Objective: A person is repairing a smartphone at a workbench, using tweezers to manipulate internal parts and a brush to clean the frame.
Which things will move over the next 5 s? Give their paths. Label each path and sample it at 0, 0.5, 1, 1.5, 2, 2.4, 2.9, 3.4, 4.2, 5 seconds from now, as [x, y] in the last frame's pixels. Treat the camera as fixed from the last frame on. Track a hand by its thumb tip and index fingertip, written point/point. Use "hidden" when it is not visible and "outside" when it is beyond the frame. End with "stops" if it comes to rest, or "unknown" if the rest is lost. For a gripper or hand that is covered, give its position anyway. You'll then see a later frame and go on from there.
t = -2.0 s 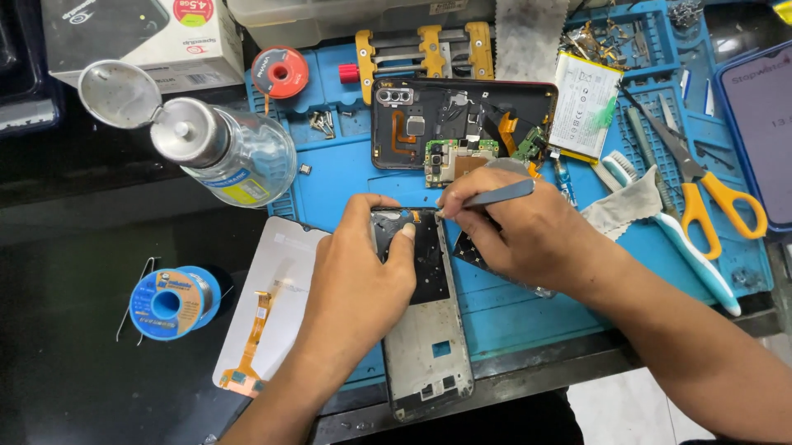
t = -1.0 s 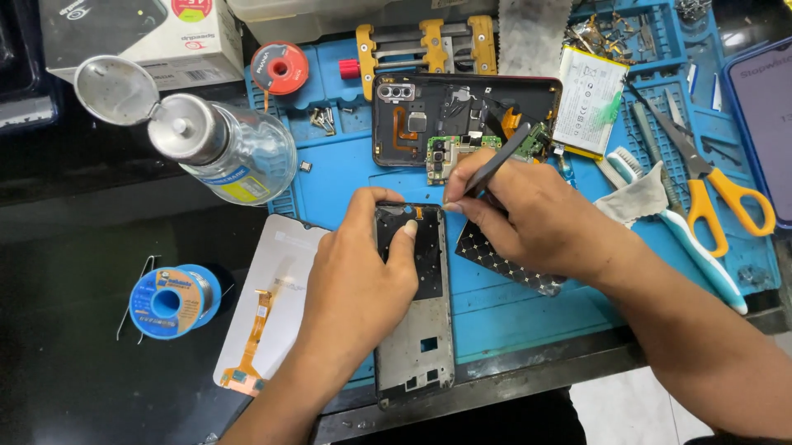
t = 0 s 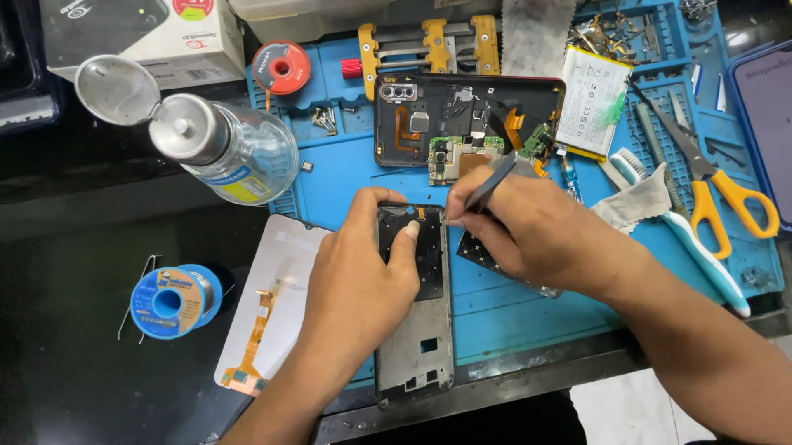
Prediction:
black and silver phone frame: [415, 303] [413, 303] [413, 304] [415, 304] [415, 304] [417, 304] [423, 306] [424, 307] [428, 308] [433, 308]
metal tweezers: [485, 188] [477, 207] [475, 215] [527, 152] [503, 167] [500, 175] [505, 186] [498, 198] [506, 195] [497, 188]
right hand: [461, 219]/[454, 209] [460, 243]/[457, 235] [460, 252]/[455, 248] [460, 193]/[471, 176] [444, 200]/[450, 188] [447, 203]/[450, 193] [448, 205]/[454, 200] [445, 209]/[451, 206] [461, 203]/[459, 210] [455, 205]/[455, 198]

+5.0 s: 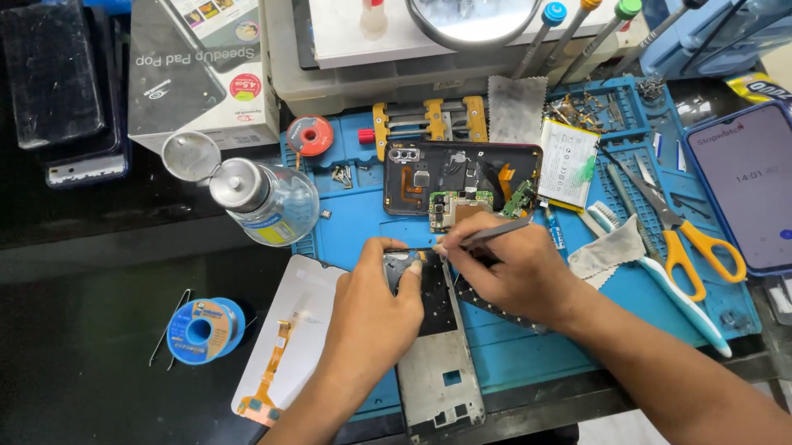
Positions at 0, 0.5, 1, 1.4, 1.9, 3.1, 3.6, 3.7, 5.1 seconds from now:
black and silver phone frame: [432, 340] [431, 342] [418, 337] [391, 346] [385, 361] [395, 367] stops
metal tweezers: [486, 234] [480, 230] [487, 247] [546, 218] [524, 265] [523, 279] stops
left hand: [411, 266]/[409, 255] [411, 268]/[408, 256] [415, 266]/[401, 240] [419, 274]/[407, 225] [434, 297]/[410, 265] [434, 293]/[408, 272] [439, 297]/[412, 273] stops
right hand: [451, 248]/[451, 241] [448, 247]/[451, 234] [450, 247]/[445, 254] [476, 260]/[479, 238] [476, 288]/[475, 285] [479, 291]/[474, 294] [477, 294]/[474, 295] [477, 291]/[472, 293] [489, 300]/[485, 301]

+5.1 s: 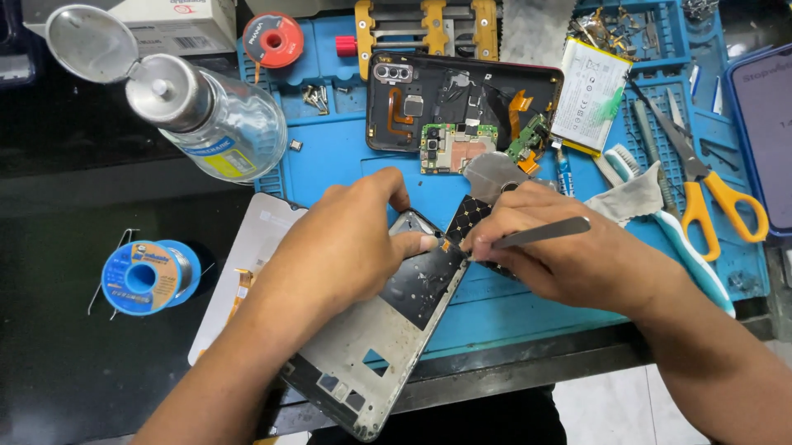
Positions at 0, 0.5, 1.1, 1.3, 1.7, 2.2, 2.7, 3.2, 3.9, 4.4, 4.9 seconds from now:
black and silver phone frame: [377, 324] [379, 322] [379, 323] [380, 323] [379, 323] [379, 322] [382, 322] [383, 320] [410, 269] [417, 281] [417, 293]
metal tweezers: [527, 236] [512, 229] [502, 219] [509, 224] [520, 226] [528, 215] [514, 215] [501, 208] [679, 188] [597, 238] [549, 279]
left hand: [430, 240]/[401, 215] [433, 240]/[401, 213] [435, 239]/[401, 215] [433, 240]/[400, 214] [432, 239]/[401, 214] [433, 238]/[401, 213] [435, 239]/[403, 215] [436, 236]/[404, 213] [450, 191]/[417, 156] [451, 196]/[423, 170] [454, 201]/[428, 181]
right hand: [487, 253]/[481, 254] [486, 249]/[476, 250] [482, 257]/[478, 250] [480, 243]/[468, 243] [481, 245]/[471, 245] [487, 241]/[477, 242] [484, 242]/[474, 244] [482, 250]/[474, 242] [578, 191]/[562, 197] [509, 181]/[512, 184] [494, 208]/[497, 194]

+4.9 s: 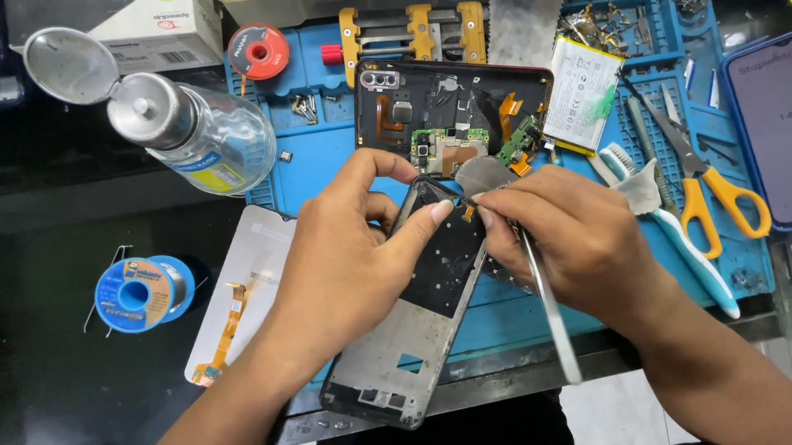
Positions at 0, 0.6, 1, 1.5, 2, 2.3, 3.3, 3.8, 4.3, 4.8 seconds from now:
black and silver phone frame: [408, 302] [410, 301] [408, 305] [393, 291] [384, 285] [407, 294] [420, 297] [419, 311] [429, 313] [439, 320]
metal tweezers: [541, 284] [540, 278] [604, 277] [628, 280] [663, 276] [607, 276] [536, 301] [654, 261] [648, 263] [668, 217]
left hand: [443, 207]/[416, 188] [442, 205]/[414, 189] [436, 198]/[410, 180] [411, 179]/[386, 167] [398, 169]/[371, 157] [423, 189]/[397, 176] [423, 197]/[394, 181] [431, 189]/[407, 178] [453, 209]/[427, 191] [456, 205]/[434, 188]
right hand: [483, 213]/[485, 199] [491, 205]/[498, 200] [518, 207]/[525, 203] [529, 202]/[534, 200] [559, 195]/[555, 209] [510, 198]/[502, 189] [499, 212]/[504, 204] [531, 194]/[531, 169] [520, 205]/[513, 203] [555, 187]/[544, 216]

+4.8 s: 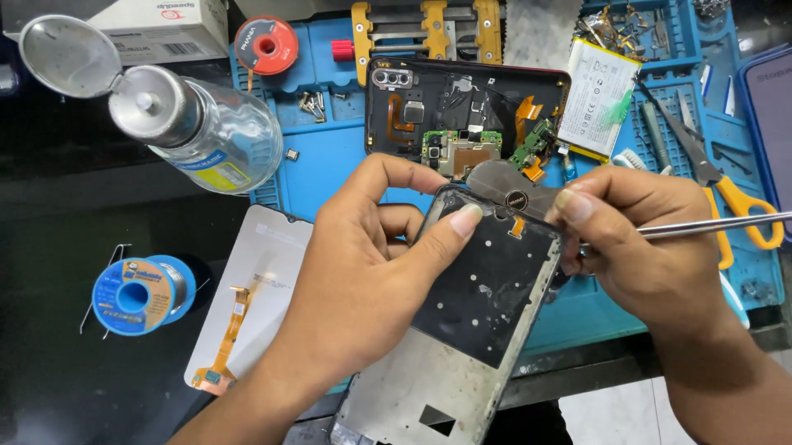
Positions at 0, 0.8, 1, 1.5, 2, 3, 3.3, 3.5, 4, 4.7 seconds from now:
black and silver phone frame: [450, 331] [443, 329] [444, 328] [449, 333] [451, 323] [414, 383] [358, 384] [367, 363] [358, 352] [373, 345]
metal tweezers: [687, 229] [672, 238] [673, 240] [676, 236] [672, 227] [656, 250] outside [734, 160] [684, 170] [684, 170]
teal and white toothbrush: [729, 290] [729, 290] [729, 290] [729, 290] [729, 290] [729, 290] [729, 290] [729, 290] [715, 257] [552, 354]
left hand: [471, 212]/[447, 194] [470, 215]/[448, 190] [475, 217]/[452, 190] [457, 199]/[453, 194] [446, 200]/[455, 194] outside/[346, 347] [479, 421]/[340, 315] [451, 392]/[328, 300] [429, 384]/[326, 322] [430, 373]/[352, 338]
right hand: [570, 194]/[556, 223] [558, 236]/[545, 219] [559, 238]/[550, 223] [576, 228]/[550, 220] [563, 222]/[543, 220] [508, 239]/[500, 263] [714, 128]/[717, 119] [679, 179]/[710, 173] [719, 272]/[728, 239] [600, 357]/[571, 322]

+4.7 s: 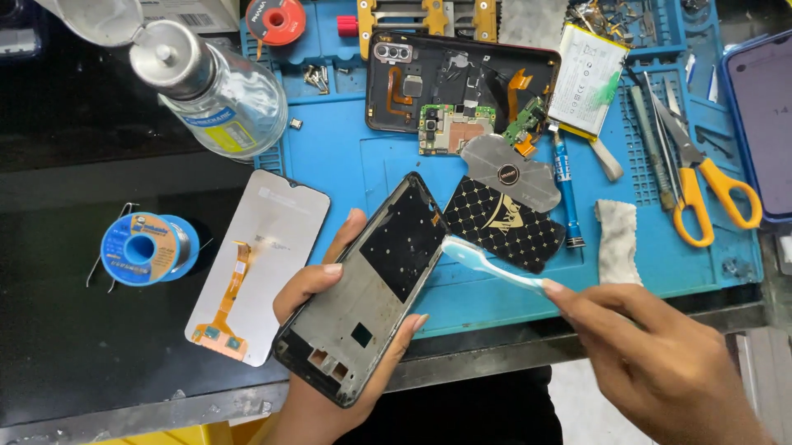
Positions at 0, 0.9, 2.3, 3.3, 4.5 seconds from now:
black and silver phone frame: [364, 289] [356, 289] [350, 290] [365, 267] [368, 257]
teal and white toothbrush: [526, 281] [525, 271] [505, 281] [507, 284] [481, 308]
left hand: [417, 321]/[344, 278] [409, 318]/[331, 275] [405, 314]/[321, 272] [348, 311]/[322, 267] [352, 307]/[331, 266]
right hand: [581, 319]/[554, 285] [584, 314]/[542, 267] [546, 320]/[522, 277] [543, 317]/[523, 277] [521, 332]/[503, 297]

